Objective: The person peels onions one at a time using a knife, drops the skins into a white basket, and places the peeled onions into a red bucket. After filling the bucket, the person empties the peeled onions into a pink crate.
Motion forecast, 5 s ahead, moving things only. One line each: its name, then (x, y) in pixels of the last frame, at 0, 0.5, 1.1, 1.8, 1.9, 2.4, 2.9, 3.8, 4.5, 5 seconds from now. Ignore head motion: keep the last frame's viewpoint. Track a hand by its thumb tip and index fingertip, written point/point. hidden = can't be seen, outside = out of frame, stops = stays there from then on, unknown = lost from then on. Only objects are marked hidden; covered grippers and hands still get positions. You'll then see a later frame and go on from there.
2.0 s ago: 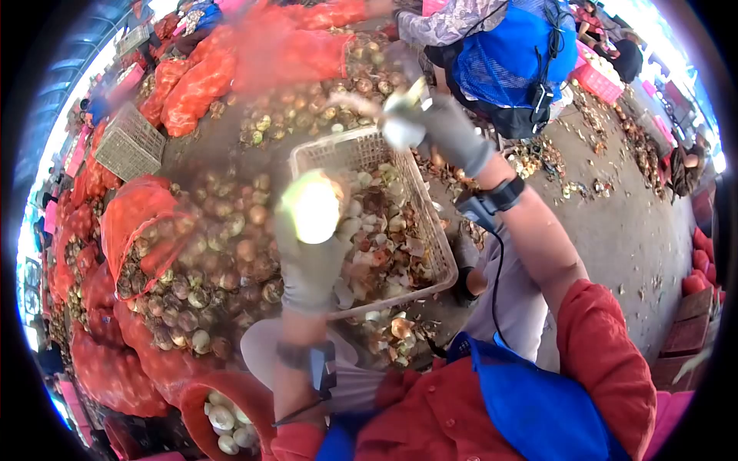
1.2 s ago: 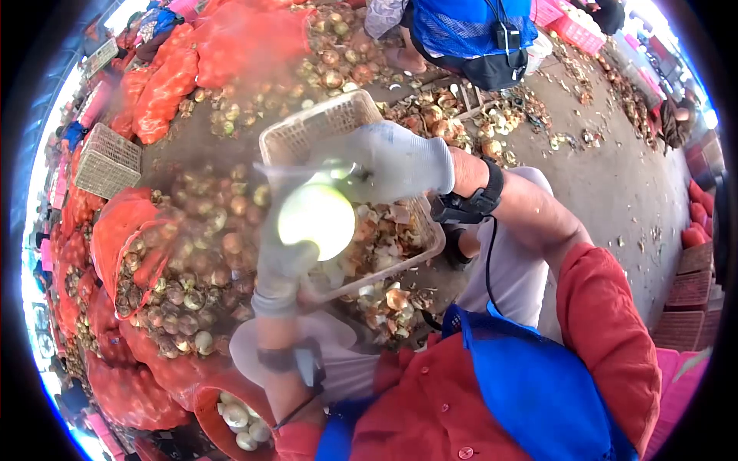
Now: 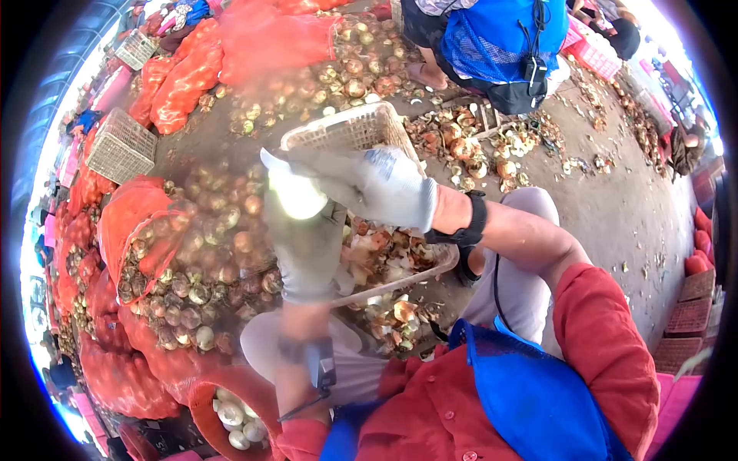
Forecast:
curved peeling knife: (294, 167) (338, 145) (327, 122) (344, 161) (342, 162) (322, 171) (327, 158) (343, 211) (361, 162) (368, 150)
large pale onion: (300, 189) (313, 193) (226, 330) (230, 396) stops
large golden onion: hidden hidden hidden (288, 337) (288, 337) (268, 297) (203, 213) (299, 205) (299, 197) (320, 183)
left hand: (336, 185)/(309, 158) (344, 212)/(263, 149) (271, 323)/(206, 235) (269, 335)/(264, 333) (278, 327)/(267, 328) (263, 292)/(265, 290) (243, 199)/(200, 183) (277, 200)/(294, 176) (296, 193)/(285, 176) (330, 201)/(301, 166)
right hand: (324, 185)/(302, 146) (359, 159)/(350, 105) (347, 123)/(338, 141) (348, 167)/(342, 159) (345, 168)/(342, 160) (328, 181)/(322, 160) (343, 189)/(311, 178) (335, 220)/(338, 247) (348, 189)/(335, 181) (366, 173)/(357, 159)

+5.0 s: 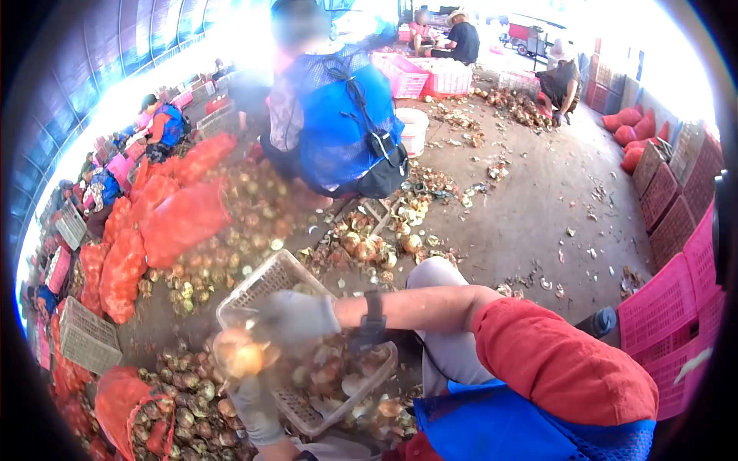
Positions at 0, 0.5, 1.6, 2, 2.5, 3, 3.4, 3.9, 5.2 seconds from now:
curved peeling knife: (260, 318) (258, 309) (275, 359) (292, 347) (278, 323) (242, 330) (223, 345) (219, 368) (226, 374)
large golden onion: (242, 352) (237, 354) (255, 359) (260, 369) (238, 371) (235, 371) (223, 370) (208, 374) (232, 382)
left hand: (255, 362)/(228, 342) (254, 364)/(220, 339) (266, 372)/(251, 339) (279, 372)/(249, 346) (256, 379)/(233, 348) (236, 385)/(225, 343) (231, 380)/(212, 345) (211, 390)/(212, 350) (235, 386)/(227, 354)
right hand: (266, 334)/(259, 325) (256, 330)/(267, 323) (296, 343)/(279, 338) (300, 341)/(282, 333) (282, 332)/(280, 322) (254, 337)/(233, 325) (248, 359)/(217, 347) (252, 384)/(224, 382) (256, 381)/(214, 358)

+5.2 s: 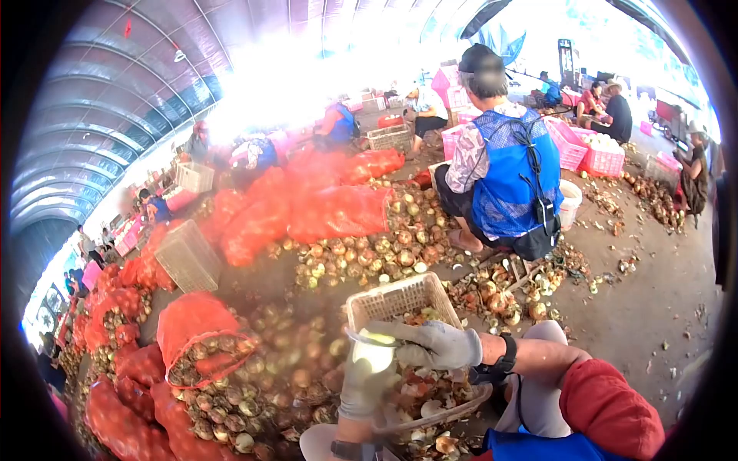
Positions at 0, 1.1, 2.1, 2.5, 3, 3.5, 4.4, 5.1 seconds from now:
curved peeling knife: (378, 341) (385, 323) (374, 323) (383, 303) (397, 289) (400, 285) (416, 297) (418, 294)
large golden onion: (374, 350) (354, 343) (367, 347) (371, 342) (374, 344) (384, 338) (354, 337) outside
left hand: (375, 354)/(378, 328) (366, 340)/(357, 325) (349, 347)/(369, 327) (373, 351)/(378, 320) (373, 344)/(370, 318) (378, 344)/(386, 315) (384, 338)/(364, 323) outside/(222, 452)
right hand: (401, 356)/(376, 325) (402, 333)/(386, 305) (399, 358)/(385, 335) (399, 316)/(383, 297) (391, 319)/(379, 287) (396, 320)/(379, 304) (415, 309)/(406, 295) (415, 300)/(409, 294)

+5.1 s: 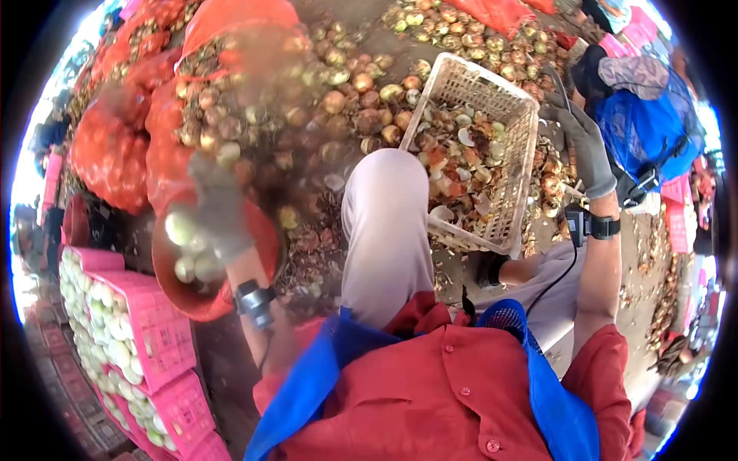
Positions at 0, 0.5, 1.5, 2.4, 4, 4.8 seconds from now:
curved peeling knife: (565, 101) (538, 94) (594, 109) (541, 143) (531, 139) (562, 109)
small mottled onion: (288, 217) (357, 180) (586, 88) (494, 86) (502, 81) (530, 94)
left hand: (173, 204)/(192, 156) (291, 210)/(274, 203) (575, 96)/(551, 65) (473, 70)/(482, 65) (495, 75)/(491, 54) (523, 122)/(521, 60)
right hand: (563, 103)/(551, 93) (538, 112)/(531, 105) (579, 115)/(573, 83) (539, 155)/(532, 135) (530, 130)/(510, 147) (554, 113)/(542, 112)

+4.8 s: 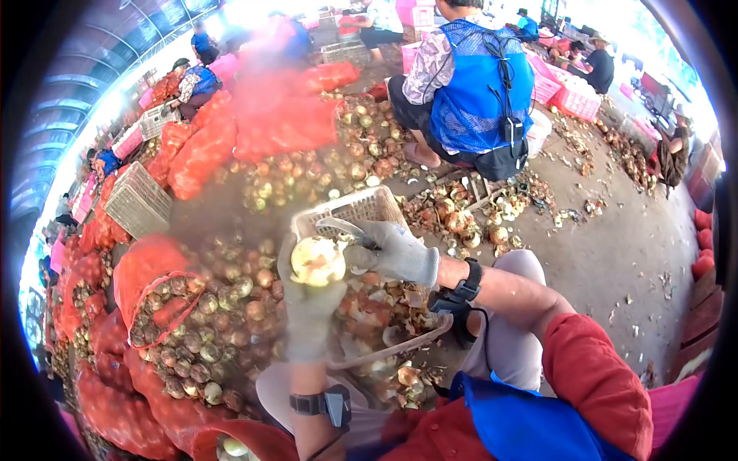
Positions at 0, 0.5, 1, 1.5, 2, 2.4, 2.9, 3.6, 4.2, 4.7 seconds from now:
curved peeling knife: (355, 233) (359, 231) (377, 292) (345, 283) (368, 225) (354, 284) (343, 277) (327, 271) (377, 199) (341, 250)
small mottled onion: (317, 262) (305, 265) (311, 267) (322, 274) (338, 301) (303, 275) (334, 276) (329, 290) (328, 273) (317, 275)
left hand: (337, 276)/(300, 234) (323, 271)/(293, 239) (305, 283)/(309, 273) (341, 282)/(319, 251) (346, 307)/(334, 261) (313, 293)/(291, 249) (311, 292)/(345, 263) (338, 289)/(313, 257) (311, 278)/(321, 248) (315, 277)/(306, 249)
right hand: (346, 251)/(348, 247) (348, 252)/(349, 246) (366, 289)/(366, 290) (365, 281)/(352, 266) (375, 237)/(373, 233) (360, 300)/(362, 302) (368, 329)/(364, 330) (362, 273)/(346, 254) (363, 247)/(340, 231) (337, 270)/(327, 244)

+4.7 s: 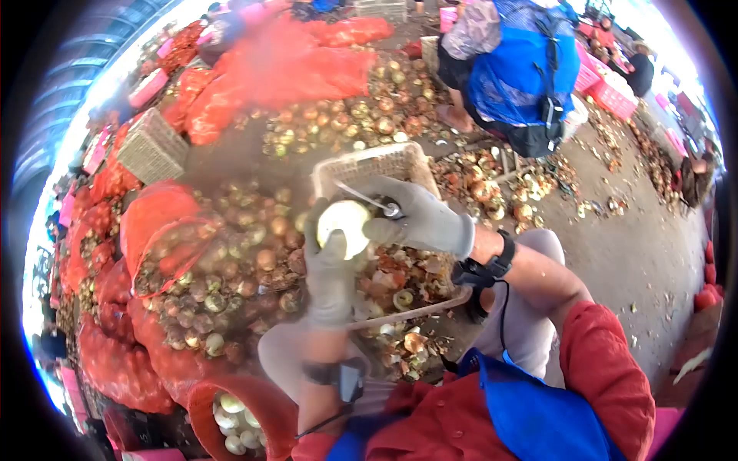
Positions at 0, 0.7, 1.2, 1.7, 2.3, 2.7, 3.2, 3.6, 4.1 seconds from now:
curved peeling knife: (375, 203) (392, 201) (408, 181) (388, 199) (364, 219) (394, 178) (396, 187) (382, 240) (388, 207)
small mottled onion: (345, 228) (377, 236) (341, 235) (338, 226) (339, 234) (354, 232) (348, 233) (361, 231) (346, 230)
left hand: (343, 230)/(334, 198) (392, 246)/(382, 216) (337, 234)/(345, 208) (348, 239)/(319, 208) (361, 230)/(326, 210) (369, 232)/(359, 214) (349, 245)/(353, 205) (386, 239)/(363, 206) (360, 242)/(345, 206)
right hand: (369, 225)/(359, 194) (400, 209)/(381, 196) (403, 221)/(379, 212) (372, 230)/(360, 214) (355, 252)/(333, 211) (375, 215)/(370, 190) (417, 196)/(410, 182) (396, 240)/(396, 223) (411, 211)/(402, 203)

